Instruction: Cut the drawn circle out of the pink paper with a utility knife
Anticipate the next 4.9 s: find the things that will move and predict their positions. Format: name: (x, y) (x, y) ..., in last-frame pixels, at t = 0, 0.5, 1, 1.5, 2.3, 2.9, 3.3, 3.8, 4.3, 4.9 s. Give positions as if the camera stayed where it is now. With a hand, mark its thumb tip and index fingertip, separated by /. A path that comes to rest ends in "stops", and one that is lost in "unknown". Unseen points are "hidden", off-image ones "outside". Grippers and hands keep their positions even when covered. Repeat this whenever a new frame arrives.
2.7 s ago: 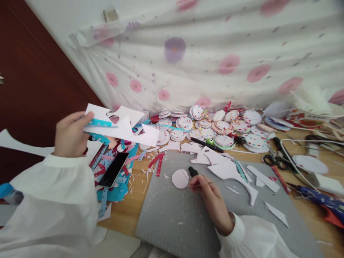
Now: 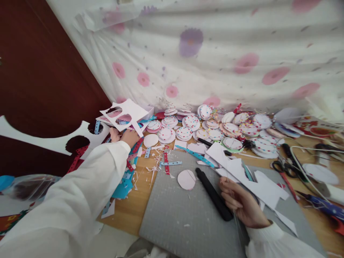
white sheet with two round holes: (125, 115) (125, 115) (125, 115) (124, 107) (128, 114) stops
left hand: (136, 137)/(139, 139) (124, 136)/(127, 136) (126, 137)/(130, 136) (135, 125)/(136, 123) (132, 133)/(133, 130) (150, 142)/(150, 138) (140, 178)/(142, 167) (117, 185)/(111, 176) (118, 185)/(114, 172) (104, 181)/(105, 168)

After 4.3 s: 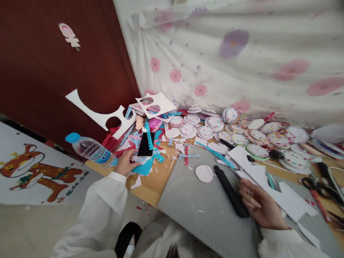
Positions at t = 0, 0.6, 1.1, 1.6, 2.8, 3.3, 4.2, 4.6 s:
triangular white paper scrap: hidden hidden hidden hidden (165, 147) (155, 151) (143, 156) (140, 158)
thin metal wire: (252, 215) (252, 215) (251, 215) (253, 214) (239, 218) (238, 221) hidden hidden
left hand: (140, 162)/(138, 151) (129, 158)/(130, 147) unknown
right hand: (245, 182)/(244, 184) (243, 181)/(246, 186) (244, 180)/(246, 186) (244, 179)/(247, 186) (226, 177)/(220, 186) (229, 180)/(225, 188) (235, 184)/(231, 191) (237, 185)/(233, 192)

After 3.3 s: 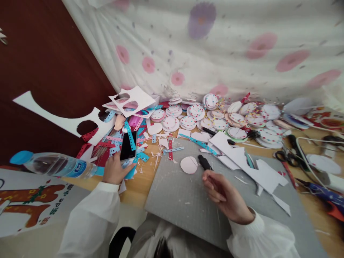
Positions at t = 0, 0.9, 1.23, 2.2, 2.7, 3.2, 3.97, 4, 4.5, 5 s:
black utility knife: (206, 166) (206, 166) (206, 166) (220, 165) stops
black smartphone: (128, 145) (126, 141) (125, 142) (126, 140) (121, 144) stops
triangular white paper scrap: (134, 154) (125, 160) (123, 163) (119, 165) stops
thin metal wire: (218, 211) hidden hidden hidden hidden (196, 189) (218, 188) (219, 191) (200, 143) (204, 133)
left hand: (134, 163)/(123, 152) (131, 162)/(117, 149) (123, 168)/(114, 157) (131, 151)/(122, 142) (160, 154)/(163, 152) (187, 170)/(185, 170) (180, 152)/(179, 154) (179, 150)/(178, 152) (202, 140)/(199, 145) (203, 132)/(186, 141)
right hand: (208, 172)/(205, 180) (214, 175)/(211, 182) (215, 175)/(213, 183) (217, 168)/(209, 171) (206, 158)/(199, 169) (200, 188)/(197, 191) (229, 161)/(217, 161) (229, 160)/(217, 160) (203, 143)/(199, 142) (207, 137)/(201, 134)

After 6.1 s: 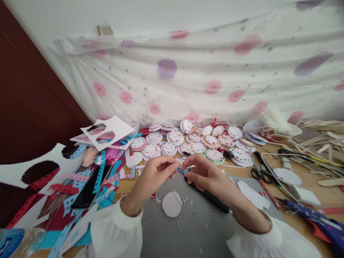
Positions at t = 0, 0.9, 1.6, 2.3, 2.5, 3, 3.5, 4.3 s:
thin metal wire: (181, 168) (182, 169) (183, 210) (180, 213) (179, 212) (179, 211) (179, 210) (179, 213)
left hand: (180, 164)/(180, 167) (184, 168)/(181, 172) (186, 207)/(182, 212) (182, 210)/(180, 217) (181, 207)/(181, 215) (181, 207)/(180, 215) (180, 205)/(179, 215) (181, 208)/(179, 219)
right hand: (183, 172)/(185, 167) (186, 173)/(185, 169) (182, 211)/(183, 209) (179, 213)/(180, 214) (179, 213)/(180, 211) (180, 213)/(180, 210) (179, 212)/(180, 212) (182, 214)/(179, 218)

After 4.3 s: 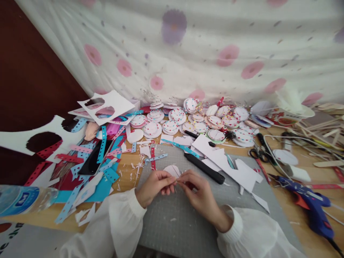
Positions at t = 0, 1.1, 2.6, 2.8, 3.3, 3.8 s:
thin metal wire: (176, 181) (172, 193) (176, 183) (175, 185) (178, 192) (177, 197)
left hand: (178, 178)/(175, 186) (179, 190)/(169, 199) (173, 186)/(170, 188) (168, 186)/(170, 191) (181, 199)/(172, 202) (172, 200)/(169, 203)
right hand: (179, 182)/(175, 185) (172, 195)/(176, 198) (178, 186)/(179, 191) (176, 190)/(179, 194) (185, 199)/(182, 200) (182, 191)/(182, 198)

